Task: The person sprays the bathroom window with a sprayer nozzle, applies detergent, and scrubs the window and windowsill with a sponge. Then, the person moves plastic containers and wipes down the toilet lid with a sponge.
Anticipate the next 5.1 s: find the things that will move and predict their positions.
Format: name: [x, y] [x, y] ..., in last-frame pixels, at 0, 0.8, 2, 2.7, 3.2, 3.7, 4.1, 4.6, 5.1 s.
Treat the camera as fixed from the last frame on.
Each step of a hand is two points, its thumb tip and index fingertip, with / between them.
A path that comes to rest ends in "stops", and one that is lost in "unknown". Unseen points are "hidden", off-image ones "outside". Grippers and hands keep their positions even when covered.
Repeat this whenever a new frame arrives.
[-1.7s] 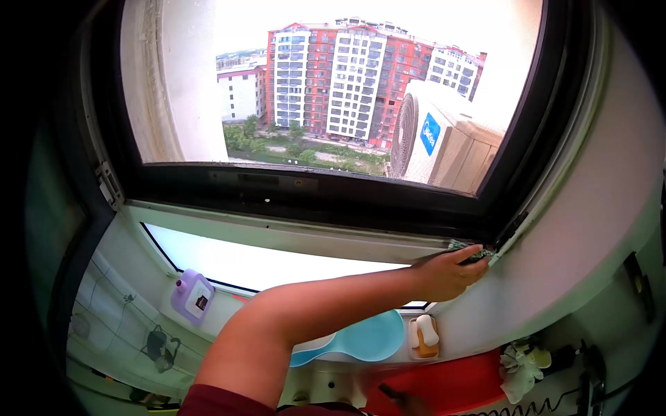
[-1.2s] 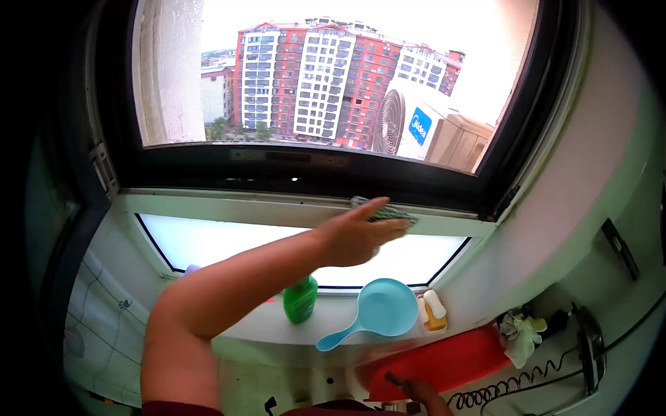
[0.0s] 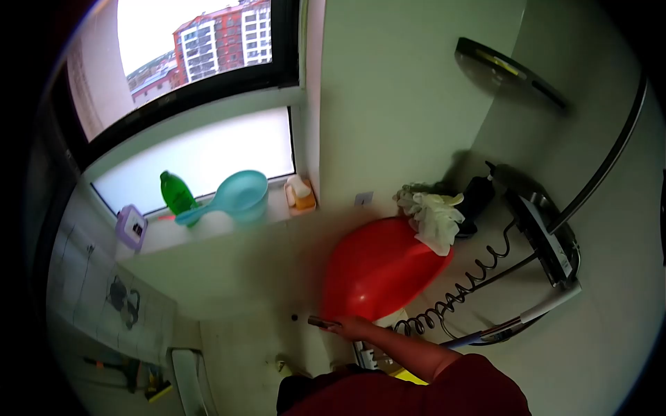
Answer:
sprayer nozzle with coiled hose: [323, 323] [318, 362] [288, 384] [292, 366] [300, 362] [419, 317] [508, 260] [435, 295] [396, 341]
left hand: [194, 415]/[194, 411] outside outside outside outside outside outside outside outside
right hand: [329, 330]/[330, 324] [325, 369]/[327, 364] [293, 392]/[303, 391] [293, 373]/[304, 370] [307, 371]/[311, 363] [415, 326]/[421, 313] [490, 265]/[498, 254] [436, 300]/[433, 292] [402, 336]/[404, 335]

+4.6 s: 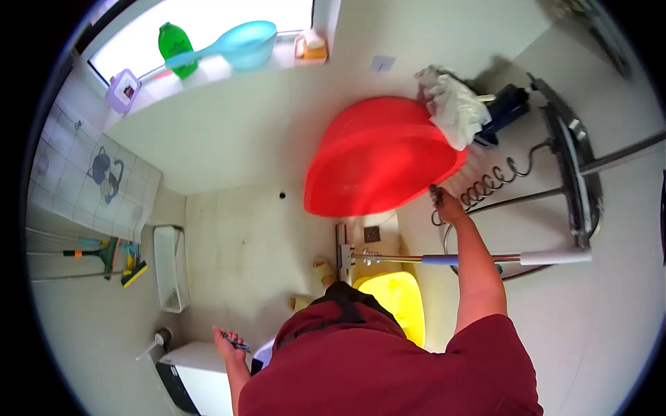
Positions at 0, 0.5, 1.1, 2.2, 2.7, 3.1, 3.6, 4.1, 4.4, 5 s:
grey patterned sponge cloth: [236, 342] [252, 326] [260, 329] [253, 261] [256, 258] [237, 259] [177, 233] [147, 133] [109, 124] [116, 107]
sprayer nozzle with coiled hose: [436, 196] [380, 239] [368, 225] hidden hidden hidden hidden hidden hidden hidden
black bottle cap: [282, 194] [282, 194] [282, 194] [282, 194] [264, 224] [205, 214] [171, 170] [150, 60] [104, 71] [112, 77]
left hand: [213, 327]/[222, 332] [242, 310]/[242, 311] [233, 307]/[244, 317] [251, 257]/[254, 258] [255, 254]/[258, 255] [237, 252]/[240, 254] [183, 223]/[184, 220] [150, 124]/[149, 121] [116, 112]/[102, 122] [121, 101]/[116, 109]
right hand: [436, 202]/[435, 192] [388, 234]/[390, 235] [383, 245]/[385, 243] [280, 204]/[280, 197] [263, 226]/[259, 221] [206, 216]/[198, 211] [176, 167]/[161, 159] [151, 59]/[135, 54] [106, 71]/[99, 71] [110, 78]/[105, 80]

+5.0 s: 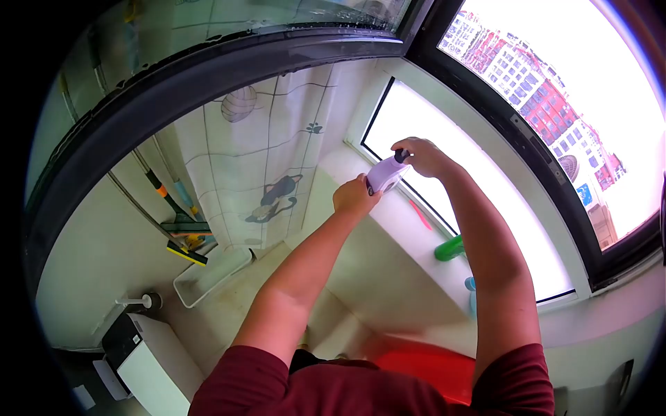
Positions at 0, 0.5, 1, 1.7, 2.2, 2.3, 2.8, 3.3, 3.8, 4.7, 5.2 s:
grey patterned sponge cloth: [368, 186] [370, 187] [370, 189] [342, 167] [352, 153] [342, 161] [359, 153] [390, 215] [387, 215] [383, 86] [328, 125]
black bottle cap: [401, 155] [396, 157] [397, 154] [402, 170] [407, 191] [411, 203] [419, 293] [431, 313] [433, 324] [445, 338] [430, 326]
purple detergent bottle: [384, 174] [383, 175] [382, 176] [385, 181] [388, 188] [393, 196] [390, 272] [404, 294] [411, 307] [427, 321] [416, 306]
left hand: [381, 194]/[364, 185] [380, 194]/[365, 186] [379, 194]/[363, 186] [339, 171]/[340, 158] [339, 156]/[343, 154] [329, 162]/[333, 161] [351, 157]/[357, 147] [377, 220]/[389, 213] [376, 226]/[389, 218] [385, 91]/[385, 85] [337, 144]/[342, 133]
right hand: [404, 160]/[395, 149] [390, 157]/[403, 156] [389, 155]/[402, 157] [400, 198]/[392, 162] [412, 197]/[411, 185] [415, 208]/[418, 197] [411, 294]/[419, 275] [422, 316]/[432, 298] [426, 326]/[435, 309] [435, 340]/[446, 325] [421, 329]/[432, 313]

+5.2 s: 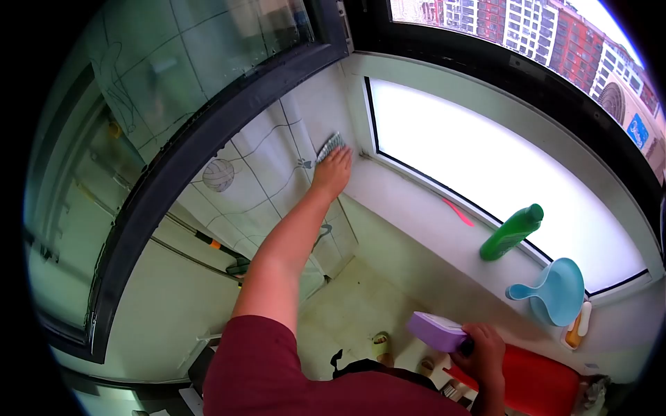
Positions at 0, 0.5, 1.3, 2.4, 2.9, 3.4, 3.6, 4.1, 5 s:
grey patterned sponge cloth: [330, 147] [333, 161] [295, 385] [305, 279] [286, 20] [74, 308] [76, 344] [250, 231] [218, 148]
black bottle cap: [465, 346] [465, 324] [443, 165] stops
purple detergent bottle: [436, 332] [431, 304] [433, 191] stops
dark-framed glass window sash: [146, 88] [146, 88] [146, 88] [146, 88] [146, 88] [146, 88] [146, 88] [146, 88] [98, 138]
left hand: [346, 163]/[349, 149] [351, 176]/[352, 165] [300, 389]/[298, 388] [303, 382]/[296, 375] outside outside outside outside [67, 342]/[70, 330]
right hand: [456, 350]/[468, 332] [448, 326]/[464, 307] [434, 186]/[445, 155] [318, 270]/[320, 262] [281, 26]/[295, 10] [85, 314]/[75, 308] [86, 349]/[80, 347] [251, 222]/[257, 211] [209, 174]/[213, 156]

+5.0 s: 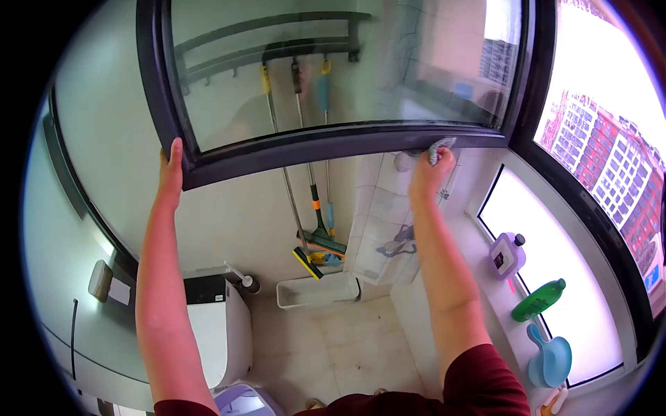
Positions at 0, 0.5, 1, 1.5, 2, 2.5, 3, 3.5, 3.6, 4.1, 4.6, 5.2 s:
grey patterned sponge cloth: [440, 149] [230, 198] [343, 326] [358, 356] [360, 393] outside outside [368, 411] [333, 400] [235, 394] [255, 373] [275, 374]
dark-framed glass window sash: [349, 68] [343, 74] [367, 43] [381, 13] [442, 31] [611, 132] [631, 200] [641, 233] [641, 233] [641, 233] hidden hidden
left hand: [177, 139]/[171, 141] [176, 145]/[168, 148] [170, 165]/[158, 170] [144, 249]/[126, 215] [138, 366]/[115, 314] unknown
right hand: [423, 156]/[435, 150] [232, 211]/[229, 200] [344, 324]/[346, 316] [359, 355]/[364, 347] [364, 391]/[367, 382] [373, 406]/[380, 396] outside [370, 411]/[375, 404] [334, 401]/[339, 395] [275, 361]/[278, 362] [293, 320]/[294, 318] [289, 316]/[290, 315]

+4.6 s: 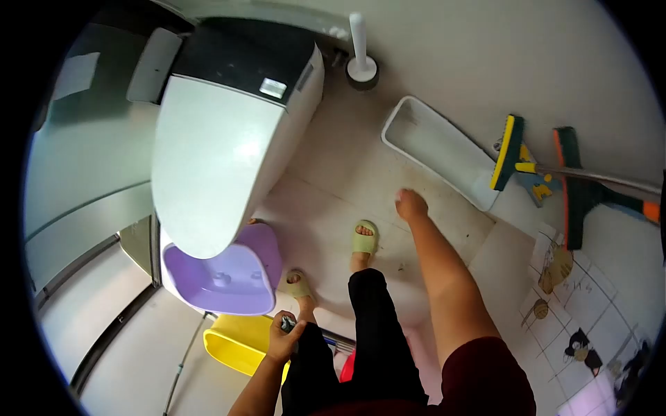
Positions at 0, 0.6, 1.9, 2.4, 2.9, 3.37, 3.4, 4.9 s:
grey patterned sponge cloth: [287, 323] [315, 299] [266, 367] [307, 387] outside outside outside [162, 342]
long white plastic container: [442, 152] [435, 159] [445, 248] [460, 275] [376, 357] [206, 395] [200, 395] [158, 300]
left hand: [301, 324]/[295, 325] [314, 301]/[318, 317] [276, 366]/[270, 369] [315, 386]/[313, 385] outside outside outside [152, 330]/[159, 332]
right hand: [399, 201]/[401, 197] [389, 166]/[389, 165] [444, 310]/[451, 307] [449, 338]/[457, 334] outside outside outside [223, 377]/[222, 370]

